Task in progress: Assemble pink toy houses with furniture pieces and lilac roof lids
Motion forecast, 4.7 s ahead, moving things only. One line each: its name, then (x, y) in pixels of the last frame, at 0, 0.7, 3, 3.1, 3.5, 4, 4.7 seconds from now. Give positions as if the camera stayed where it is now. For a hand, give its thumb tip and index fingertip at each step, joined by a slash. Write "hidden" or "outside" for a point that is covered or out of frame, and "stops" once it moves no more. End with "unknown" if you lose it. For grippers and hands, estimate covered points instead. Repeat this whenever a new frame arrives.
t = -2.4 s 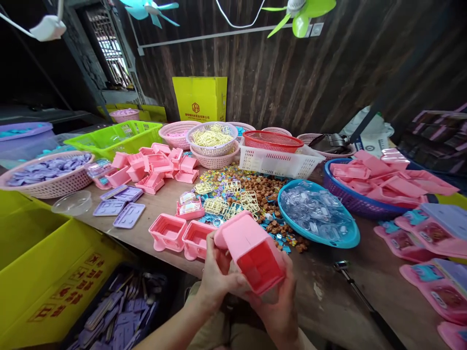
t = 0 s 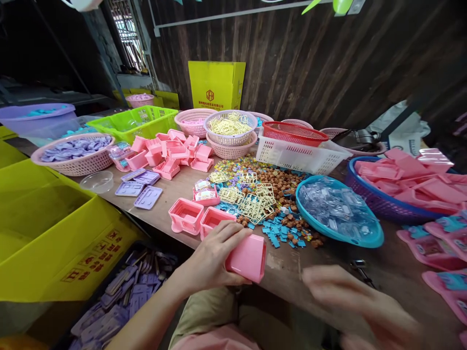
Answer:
pink toy house body: (247, 258) (261, 262) (284, 254) (282, 253) (280, 254) (285, 258) (289, 257)
pink toy house body: (215, 223) (215, 223) (215, 223) (215, 223) (219, 226) (244, 241) (247, 241)
pink toy house body: (186, 216) (186, 216) (186, 216) (186, 216) (183, 212) (205, 227) (208, 227)
left hand: (251, 282)/(255, 231) (267, 241)/(266, 237) (265, 228)/(275, 235) unknown
right hand: (321, 320)/(313, 274) (290, 276)/(286, 256) (288, 271)/(315, 245) (280, 267)/(302, 239) (295, 276)/(291, 239) (301, 278)/(294, 241) (304, 276)/(297, 240)

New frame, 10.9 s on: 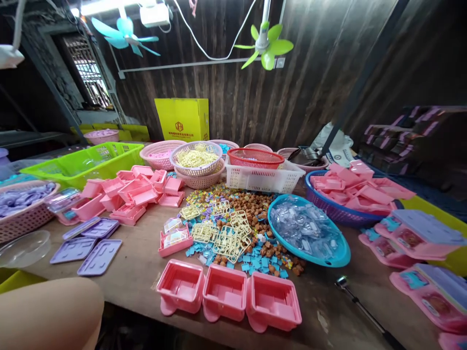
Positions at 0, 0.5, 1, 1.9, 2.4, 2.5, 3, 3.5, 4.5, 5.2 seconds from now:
bunch of cream plastic furniture frames: hidden hidden hidden hidden hidden hidden (233, 230) (233, 213) (230, 223) (222, 226)

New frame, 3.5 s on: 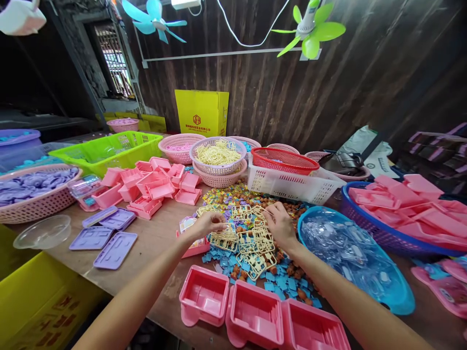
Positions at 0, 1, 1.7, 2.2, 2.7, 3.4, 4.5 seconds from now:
bunch of cream plastic furniture frames: (260, 224) (260, 237) (252, 240) (240, 248) (252, 247) (310, 276) (300, 305)
left hand: (229, 226)/(222, 230) (207, 200)/(208, 205) (194, 224)/(191, 220) (212, 221)/(207, 226) (249, 258)/(248, 248) (228, 222)/(231, 225) (298, 295)/(304, 308)
right hand: (264, 212)/(264, 219) (263, 227)/(265, 236) (259, 234)/(255, 235) (244, 242)/(241, 248) (249, 254)/(244, 240) (309, 276)/(301, 268) (321, 309)/(297, 296)

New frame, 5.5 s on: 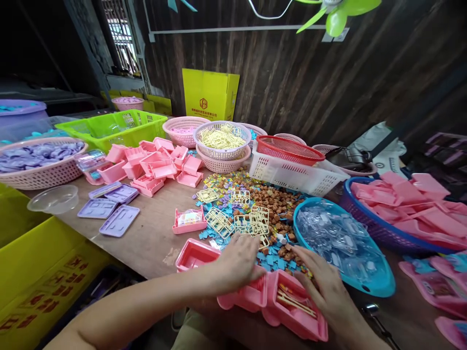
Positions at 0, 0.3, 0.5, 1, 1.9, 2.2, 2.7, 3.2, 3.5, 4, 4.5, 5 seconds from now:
bunch of cream plastic furniture frames: hidden hidden (237, 222) (231, 213) (225, 205) (231, 208) (243, 192) (255, 229) (239, 247) (203, 244) (236, 273) (238, 268)
left hand: (261, 270)/(258, 239) (215, 224)/(220, 214) (217, 230)/(224, 216) (220, 208)/(229, 201) (215, 182)/(217, 190) (235, 178)/(233, 175) (238, 181)/(240, 185) (210, 200)/(216, 201) (188, 215)/(193, 211) (189, 215)/(191, 211) (228, 259)/(234, 259) (230, 280)/(240, 243)
right hand: (291, 269)/(284, 248) (249, 229)/(240, 214) (246, 223)/(241, 219) (229, 206)/(235, 213) (227, 206)/(219, 198) (231, 209)/(226, 211) (246, 191)/(242, 189) (261, 227)/(256, 230) (248, 249)/(235, 231) (209, 244)/(196, 240) (241, 268)/(228, 266) (247, 268)/(235, 264)

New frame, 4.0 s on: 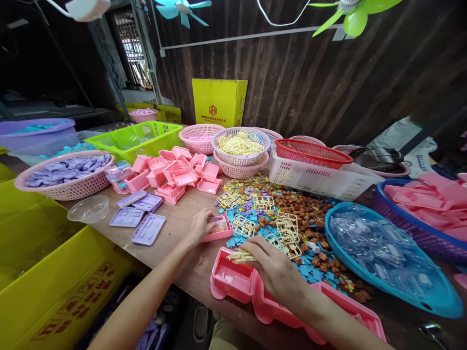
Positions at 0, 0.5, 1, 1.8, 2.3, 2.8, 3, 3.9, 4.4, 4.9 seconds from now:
bunch of cream plastic furniture frames: (242, 256) (282, 288) (276, 282) (283, 290) stops
bunch of cream plastic furniture frames: hidden hidden hidden (285, 224) (282, 217) (259, 201) (260, 194) (244, 227) (239, 224) (247, 218)
left hand: (216, 224)/(217, 220) (275, 274)/(278, 274) (268, 294)/(276, 254) (259, 255)/(261, 235) (244, 230)/(244, 222) (227, 203)/(224, 199) (231, 196)/(229, 197) (214, 225)/(215, 220) (236, 210)/(236, 218) (240, 184)/(237, 180)
right hand: (251, 257)/(237, 252) (290, 283)/(274, 281) (287, 283)/(274, 277) (285, 231)/(288, 222) (281, 210)/(284, 216) (261, 200)/(259, 195) (260, 194)/(258, 193) (251, 229)/(247, 233) (242, 225)/(239, 225) (254, 221)/(246, 211)

